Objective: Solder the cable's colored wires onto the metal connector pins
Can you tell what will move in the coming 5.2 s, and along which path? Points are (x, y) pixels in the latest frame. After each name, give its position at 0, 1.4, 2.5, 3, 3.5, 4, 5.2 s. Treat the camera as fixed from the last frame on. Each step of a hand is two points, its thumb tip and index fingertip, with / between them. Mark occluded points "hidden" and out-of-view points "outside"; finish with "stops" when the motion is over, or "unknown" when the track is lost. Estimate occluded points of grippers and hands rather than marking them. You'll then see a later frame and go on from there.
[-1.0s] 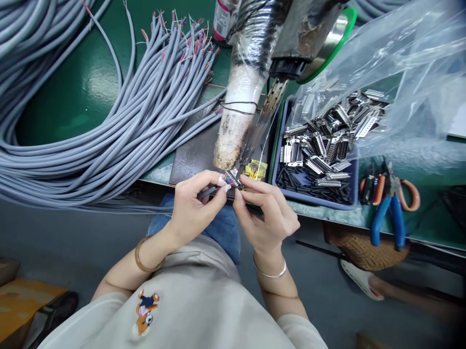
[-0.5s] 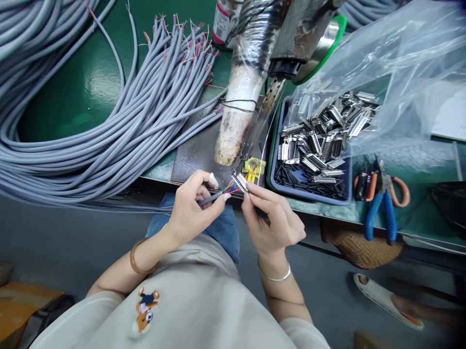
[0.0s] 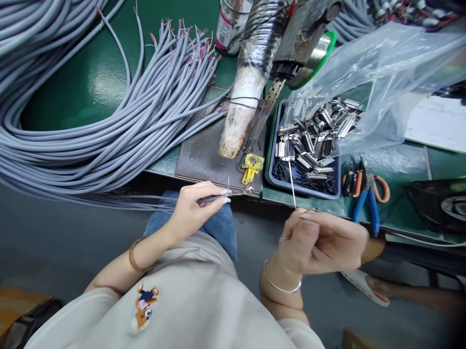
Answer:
gray cable with colored wires and metal connector: (233, 193) (265, 230) (238, 197) (240, 199) (239, 198) (240, 195) (230, 184)
thin silver metal stick: (292, 184) hidden (298, 131) hidden hidden hidden (279, 179)
left hand: (230, 200)/(232, 199) (263, 237)/(258, 236) (239, 201)/(231, 198) (240, 203)/(234, 201) (240, 203)/(232, 202) (240, 196)/(233, 195) (240, 194)/(219, 191)
right hand: (299, 218)/(292, 214) (300, 168)/(304, 172) (317, 163)/(321, 168) (251, 189)/(249, 196) (246, 189)/(249, 200) (248, 196)/(245, 188) (303, 204)/(324, 197)

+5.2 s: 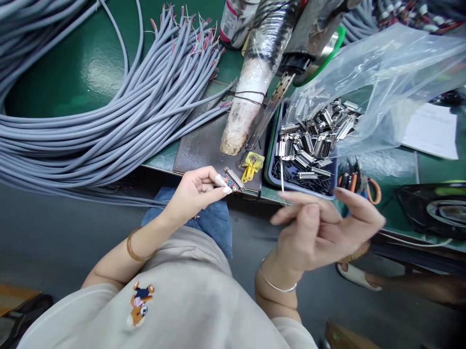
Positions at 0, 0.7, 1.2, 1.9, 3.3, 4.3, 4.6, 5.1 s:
gray cable with colored wires and metal connector: (231, 181) (235, 166) (236, 163) (237, 164) stops
left hand: (241, 192)/(218, 188) (232, 174)/(227, 177) (235, 171)/(228, 173) (234, 173)/(227, 175) (229, 168)/(232, 169) (232, 170)/(232, 173) stops
right hand: (305, 204)/(328, 197) (244, 180)/(245, 183) (244, 177)/(242, 180) (244, 177)/(245, 183) (244, 178)/(246, 180) (243, 175)/(245, 180) (241, 173)/(243, 178) (240, 179)/(243, 184)

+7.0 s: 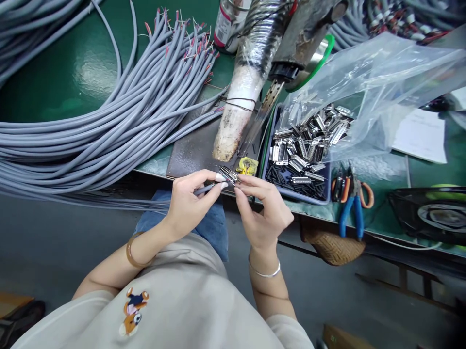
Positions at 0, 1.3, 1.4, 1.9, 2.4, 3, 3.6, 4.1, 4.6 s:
gray cable with colored wires and metal connector: (227, 177) (232, 187) (232, 191) (229, 198) (229, 192) (233, 197) (231, 199) (244, 200) (236, 203)
left hand: (223, 184)/(225, 183) (233, 193)/(227, 185) (230, 194)/(228, 189) (228, 196)/(230, 198) (222, 193)/(225, 197) (220, 200)/(222, 199) (226, 202)/(219, 218) (228, 205)/(229, 203) (235, 205)/(223, 217)
right hand: (236, 189)/(238, 192) (236, 192)/(238, 196) (239, 192)/(242, 196) (235, 197)/(239, 202) (234, 197)/(234, 199) (245, 191)/(247, 198) (241, 191)/(245, 198) (257, 190)/(260, 198) (248, 192)/(251, 197)

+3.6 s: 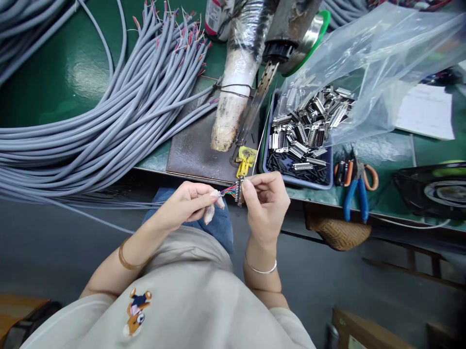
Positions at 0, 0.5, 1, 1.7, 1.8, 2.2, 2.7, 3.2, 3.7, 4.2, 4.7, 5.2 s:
gray cable with colored wires and metal connector: (232, 190) (245, 190) (238, 193) (235, 192) (235, 192) (234, 190) (232, 189) (232, 189) (229, 190) stops
left hand: (227, 192)/(221, 209) (230, 195)/(231, 194) (236, 195)/(226, 208) (234, 195)/(225, 206) (234, 194)/(223, 206) (234, 194)/(222, 204) (232, 193)/(221, 203) (231, 192)/(221, 203) (224, 191)/(220, 204) (226, 190)/(220, 201) (227, 193)/(220, 203) (226, 197)/(216, 207)
right hand: (242, 181)/(246, 188) (258, 179)/(262, 187) (249, 181)/(253, 186) (246, 180)/(250, 187) (245, 180)/(249, 187) (244, 179)/(248, 185) (243, 178)/(247, 184) (243, 178)/(246, 183) (239, 180)/(244, 185) stops

